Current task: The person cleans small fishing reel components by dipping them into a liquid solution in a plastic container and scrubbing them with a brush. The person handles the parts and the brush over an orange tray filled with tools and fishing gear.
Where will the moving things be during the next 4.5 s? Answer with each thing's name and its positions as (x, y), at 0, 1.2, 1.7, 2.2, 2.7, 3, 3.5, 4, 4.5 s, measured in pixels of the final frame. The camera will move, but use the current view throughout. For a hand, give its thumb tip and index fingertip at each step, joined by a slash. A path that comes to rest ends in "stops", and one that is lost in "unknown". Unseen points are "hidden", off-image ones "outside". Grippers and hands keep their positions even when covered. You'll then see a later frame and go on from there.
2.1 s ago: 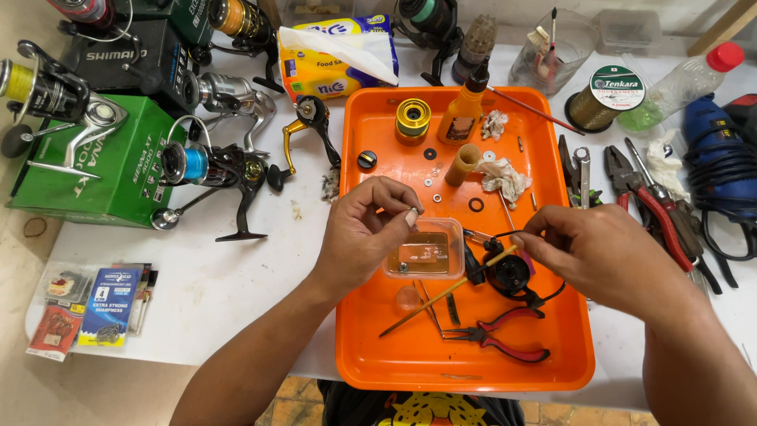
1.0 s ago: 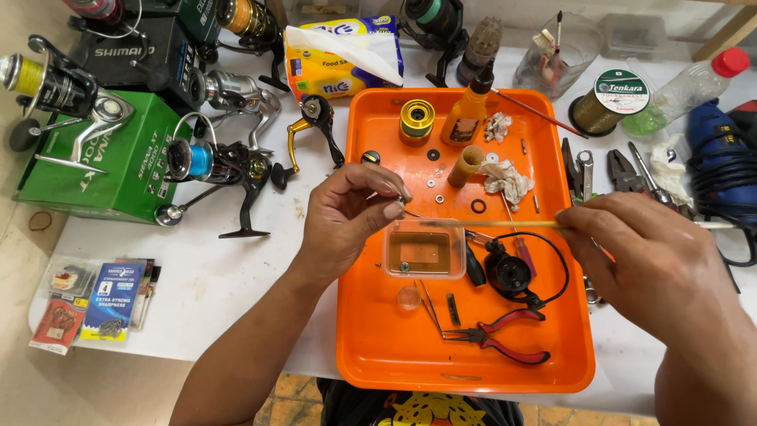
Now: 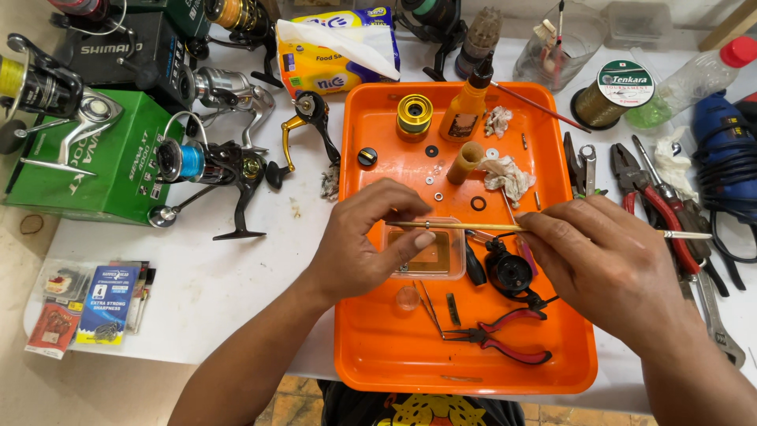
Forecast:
thin wooden-handled paintbrush: (546, 230) (537, 229) (520, 233) (507, 233) stops
small metal ball bearing: (427, 225) (425, 219) hidden hidden hidden hidden hidden hidden (410, 211)
left hand: (430, 233)/(427, 216) (425, 226)/(404, 229) (422, 216)/(396, 226) (413, 207)/(389, 224) (413, 204)/(382, 223) (415, 204)/(382, 227) (412, 203)/(398, 217) (416, 209)/(399, 210) (418, 219)/(396, 216)
right hand: (522, 231)/(526, 223) (516, 231)/(512, 223) (509, 232)/(502, 222) (498, 235)/(494, 221) (499, 235)/(489, 224) (494, 237)/(488, 225) (497, 231)/(495, 219) stops

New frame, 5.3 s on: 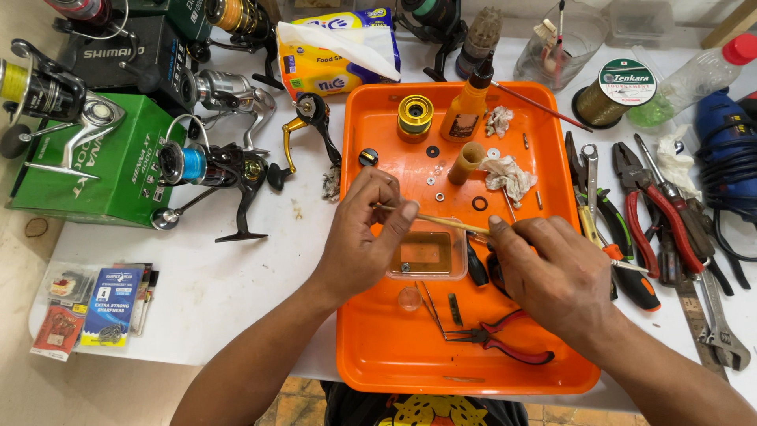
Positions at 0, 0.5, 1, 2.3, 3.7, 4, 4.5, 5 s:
thin wooden-handled paintbrush: (509, 237) (510, 233) (511, 235) (513, 234) (519, 231) (521, 228) (529, 221) (531, 220)
left hand: (413, 205)/(394, 220) (413, 216)/(396, 218) (415, 206)/(393, 221) (421, 218)/(398, 217) (411, 201)/(395, 228) (422, 215)/(396, 223) (416, 204)/(390, 233) (417, 230)/(393, 231)
right hand: (498, 232)/(494, 223) (500, 227)/(496, 224) (508, 228)/(495, 228) (509, 231)/(496, 225) (503, 221)/(496, 219) (503, 217)/(498, 218) (517, 213)/(503, 214) (518, 214)/(504, 213)

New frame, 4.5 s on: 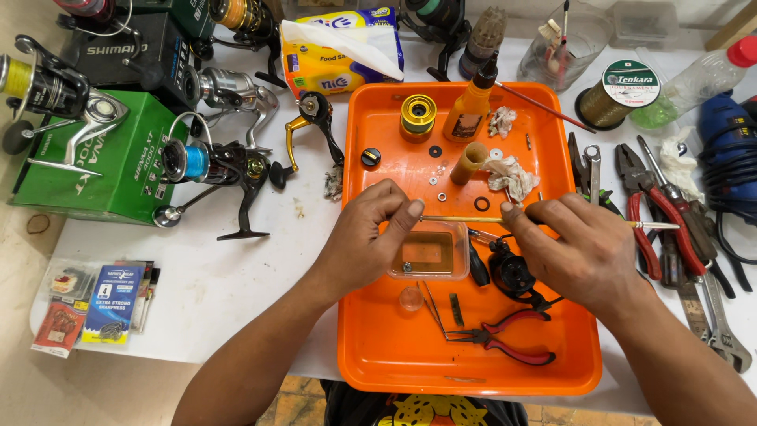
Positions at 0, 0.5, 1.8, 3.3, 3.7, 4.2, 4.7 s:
thin wooden-handled paintbrush: (532, 221) (534, 221) (524, 231) stops
left hand: (419, 203)/(392, 232) (420, 230)/(396, 231) (419, 203)/(392, 231) (427, 224)/(402, 221) (419, 209)/(394, 226) (416, 201)/(395, 231) (415, 200)/(390, 229)
right hand: (520, 213)/(506, 214) (521, 214)/(507, 213) (506, 223)/(495, 219) (506, 220)/(500, 220) (501, 224)/(496, 222) stops

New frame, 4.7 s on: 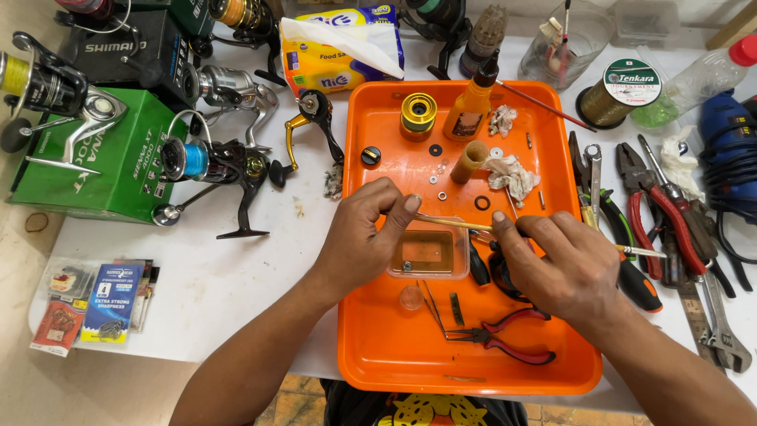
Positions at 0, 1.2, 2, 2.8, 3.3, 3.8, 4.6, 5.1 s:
left hand: (416, 199)/(391, 228) (418, 200)/(392, 233) (418, 202)/(388, 232) (417, 200)/(385, 231) (423, 215)/(400, 228) (418, 202)/(389, 230) (423, 224)/(400, 227) (418, 203)/(389, 230)

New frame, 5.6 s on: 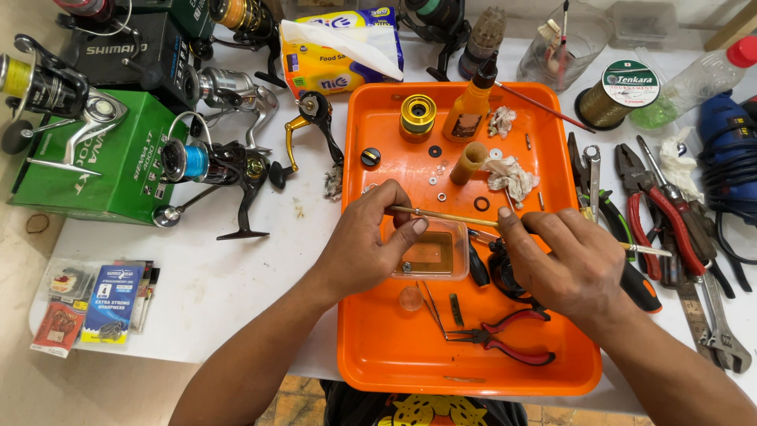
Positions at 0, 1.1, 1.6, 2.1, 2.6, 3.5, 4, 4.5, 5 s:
thin wooden-handled paintbrush: (528, 230) (526, 232) (533, 225) (563, 221) (581, 215) (595, 195) (608, 182) (602, 186) (598, 197)
left hand: (422, 221)/(404, 223) (417, 216)/(395, 230) (433, 226)/(426, 206) (439, 237)/(436, 235) (430, 231)/(419, 246) (434, 235)/(424, 231) (415, 244)/(428, 238) (426, 241)/(415, 235) (408, 224)/(412, 235)
right hand: (507, 216)/(504, 221) (504, 219)/(503, 224) (517, 221)/(505, 219) (532, 215)/(529, 221) (553, 221)/(547, 209) (583, 193)/(584, 180) (602, 179)/(603, 168) (592, 187)/(594, 172) (583, 191)/(587, 181)

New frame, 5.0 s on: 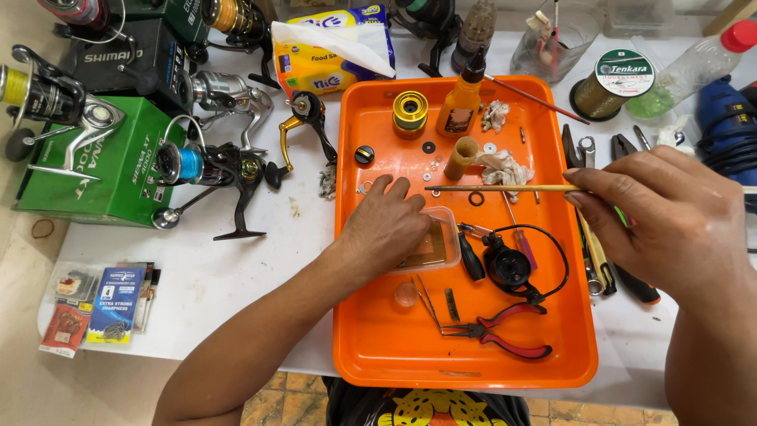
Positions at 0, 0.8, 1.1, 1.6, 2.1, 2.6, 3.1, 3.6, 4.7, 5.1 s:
thin wooden-handled paintbrush: (585, 188) (586, 191) (588, 191) (588, 208) (587, 210) (578, 212) (558, 221) (553, 220) (547, 224) (547, 222)
left hand: (403, 221)/(407, 232) (421, 220)/(417, 227) (417, 227)/(416, 230) (415, 213)/(412, 213) (425, 224)/(423, 219) (429, 227)/(435, 211) (434, 229)/(402, 247) (439, 235)/(412, 240) (429, 216)/(392, 239) (428, 219)/(396, 241)
right hand: (570, 183)/(574, 173) (563, 191)/(567, 179) (569, 189)/(575, 176) (560, 210)/(564, 207) (557, 214)/(556, 205) (546, 218)/(552, 213) (520, 229)/(525, 223) stops

